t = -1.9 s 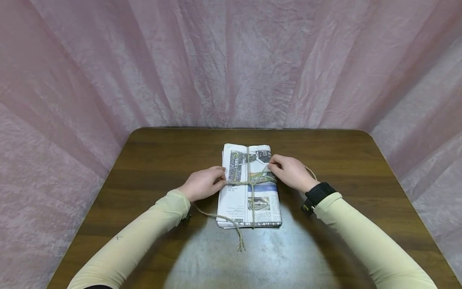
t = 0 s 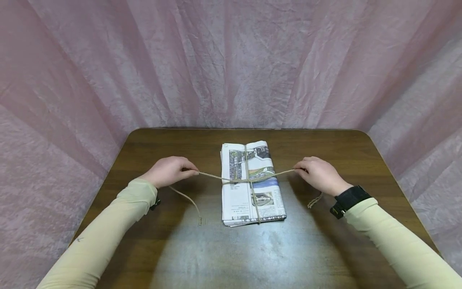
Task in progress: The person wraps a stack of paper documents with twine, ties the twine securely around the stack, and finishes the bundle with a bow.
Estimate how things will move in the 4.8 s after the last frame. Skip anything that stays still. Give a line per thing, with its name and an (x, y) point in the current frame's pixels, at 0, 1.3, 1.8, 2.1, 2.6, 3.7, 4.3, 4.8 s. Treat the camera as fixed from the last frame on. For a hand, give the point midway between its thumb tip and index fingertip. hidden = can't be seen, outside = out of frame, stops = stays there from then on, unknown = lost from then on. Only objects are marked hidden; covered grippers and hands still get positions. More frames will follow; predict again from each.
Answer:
left hand: (196, 174) (179, 173) (218, 189) (225, 190) (212, 186) (217, 173) (213, 173) (226, 163)
right hand: (292, 170) (309, 170) (281, 186) (276, 191) (288, 176) (284, 167) (288, 174) (289, 156)

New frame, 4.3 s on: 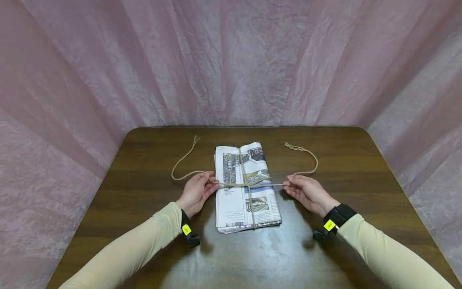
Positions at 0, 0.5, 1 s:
left hand: (209, 173) (221, 163) unknown
right hand: (285, 177) (286, 159) unknown

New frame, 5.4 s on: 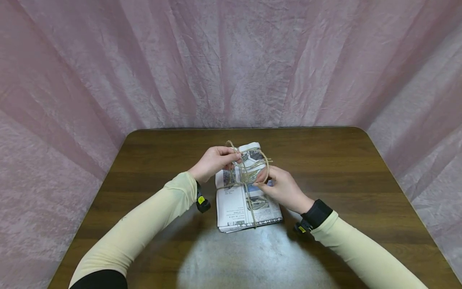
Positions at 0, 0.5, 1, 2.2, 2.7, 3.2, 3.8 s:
right hand: (254, 184) (247, 190) (263, 170) (268, 155) (310, 142) (295, 158) unknown

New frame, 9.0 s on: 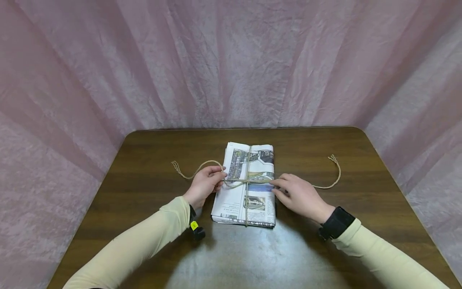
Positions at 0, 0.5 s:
left hand: (224, 171) (233, 180)
right hand: (267, 186) (237, 168)

